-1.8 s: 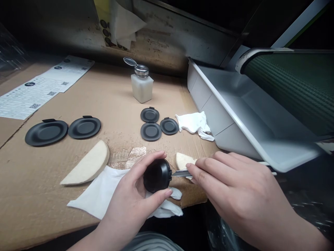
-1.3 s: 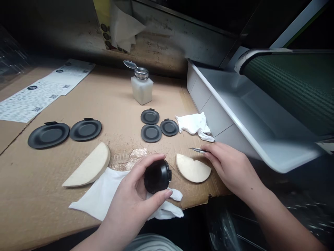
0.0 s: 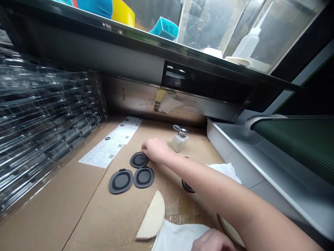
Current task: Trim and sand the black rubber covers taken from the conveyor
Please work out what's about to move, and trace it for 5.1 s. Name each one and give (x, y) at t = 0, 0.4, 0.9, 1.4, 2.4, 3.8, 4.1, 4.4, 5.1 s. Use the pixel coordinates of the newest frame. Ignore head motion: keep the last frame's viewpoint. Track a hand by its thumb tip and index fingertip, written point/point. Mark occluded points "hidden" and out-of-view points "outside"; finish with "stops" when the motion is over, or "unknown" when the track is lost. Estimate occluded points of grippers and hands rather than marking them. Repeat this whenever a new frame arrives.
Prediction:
black rubber cover: hidden outside outside (318, 225) (216, 220) (223, 225) (225, 226) (221, 227) (217, 225)
notched half-round sanding pad: (229, 230) (229, 230) (229, 230) (229, 230) (223, 219) (247, 218) (250, 221) stops
crumpled white cloth glove: (225, 172) (225, 172) (225, 172) (225, 172) (225, 172) (225, 172) (220, 170) (221, 153) (204, 116)
right hand: (142, 151)/(146, 151) (235, 130)/(231, 131) outside (294, 228)/(296, 195) (225, 225)/(218, 215) (234, 197)/(227, 191) (223, 175)/(222, 177) (223, 139)/(218, 142) (211, 105)/(208, 105)

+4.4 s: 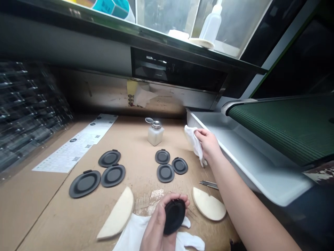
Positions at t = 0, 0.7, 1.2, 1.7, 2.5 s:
crumpled white cloth glove: (196, 143) (176, 108) (164, 132) (202, 122) (200, 209)
right hand: (193, 129)/(191, 132) (178, 95)/(178, 96) (153, 119)/(157, 120) (218, 113)/(216, 114) (187, 210)/(184, 214)

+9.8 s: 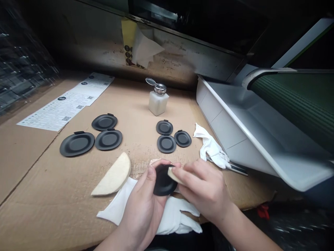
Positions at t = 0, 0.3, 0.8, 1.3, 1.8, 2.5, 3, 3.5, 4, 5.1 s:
black rubber cover: (164, 180) (165, 180) (164, 180) (163, 178) (162, 178) (163, 181) (161, 182) (159, 183) (159, 185) (164, 180)
notched half-round sanding pad: (181, 177) (181, 192) (211, 173) (165, 201) (163, 202) (170, 186) (167, 172) (169, 177) (163, 172) (167, 197)
left hand: (152, 166)/(166, 162) (153, 165)/(167, 163) (153, 165)/(166, 163) (152, 165)/(165, 162) (151, 166)/(165, 163) (155, 167)/(169, 163) (151, 165)/(166, 160) (144, 166)/(166, 162) (143, 166)/(167, 166) (147, 165)/(170, 164)
right hand: (180, 181)/(173, 175) (183, 184)/(174, 177) (203, 178)/(200, 168) (172, 202)/(163, 199) (170, 201)/(161, 197) (177, 182)/(168, 178) (162, 175)/(157, 165) (172, 179)/(167, 170) (163, 185)/(155, 174) (166, 192)/(161, 181)

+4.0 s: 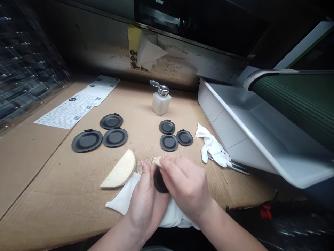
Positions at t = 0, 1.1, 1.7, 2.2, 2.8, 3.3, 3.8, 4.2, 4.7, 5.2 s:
black rubber cover: (162, 179) (167, 175) (168, 178) (169, 177) (170, 178) (167, 176) (168, 178) (171, 184) (173, 185) (171, 181)
notched half-round sanding pad: (166, 166) (170, 189) (216, 177) (176, 194) (213, 156) (210, 174) stops
crumpled white cloth glove: (212, 146) (212, 146) (212, 146) (212, 146) (212, 146) (209, 143) (215, 139) (182, 154) (186, 154) (212, 135)
left hand: (147, 161)/(170, 162) (151, 160)/(173, 159) (149, 160)/(173, 157) (155, 164)/(174, 161) (157, 161)/(171, 157) (155, 160)/(169, 156) (155, 162)/(170, 158) (161, 163)/(177, 160) (165, 164)/(179, 161) (164, 162)/(171, 156)
right hand: (166, 179)/(159, 168) (169, 185)/(164, 175) (209, 179)/(209, 171) (179, 195)/(173, 186) (207, 161)/(202, 154) (205, 133)/(203, 135) (217, 131)/(214, 134) (170, 165)/(170, 169) (174, 163)/(176, 170) (227, 133)/(222, 132)

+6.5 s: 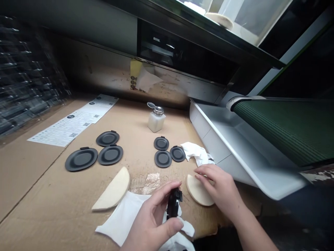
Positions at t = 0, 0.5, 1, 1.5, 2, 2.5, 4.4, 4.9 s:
black rubber cover: (174, 204) (173, 209) (172, 213) (172, 213) (171, 211) (165, 208) (119, 143) (119, 143)
metal utility knife: (222, 180) (227, 179) (236, 201) (238, 202) (227, 188) (216, 180) stops
left hand: (181, 215)/(178, 184) (187, 220)/(184, 191) (189, 221)/(190, 192) (190, 219)/(191, 191) (188, 219)/(186, 190) (148, 184)/(165, 175) unknown
right hand: (198, 177)/(193, 175) (215, 179)/(209, 173) (216, 202)/(204, 198) (218, 204)/(202, 202) (215, 185)/(207, 181) (174, 189)/(167, 187) unknown

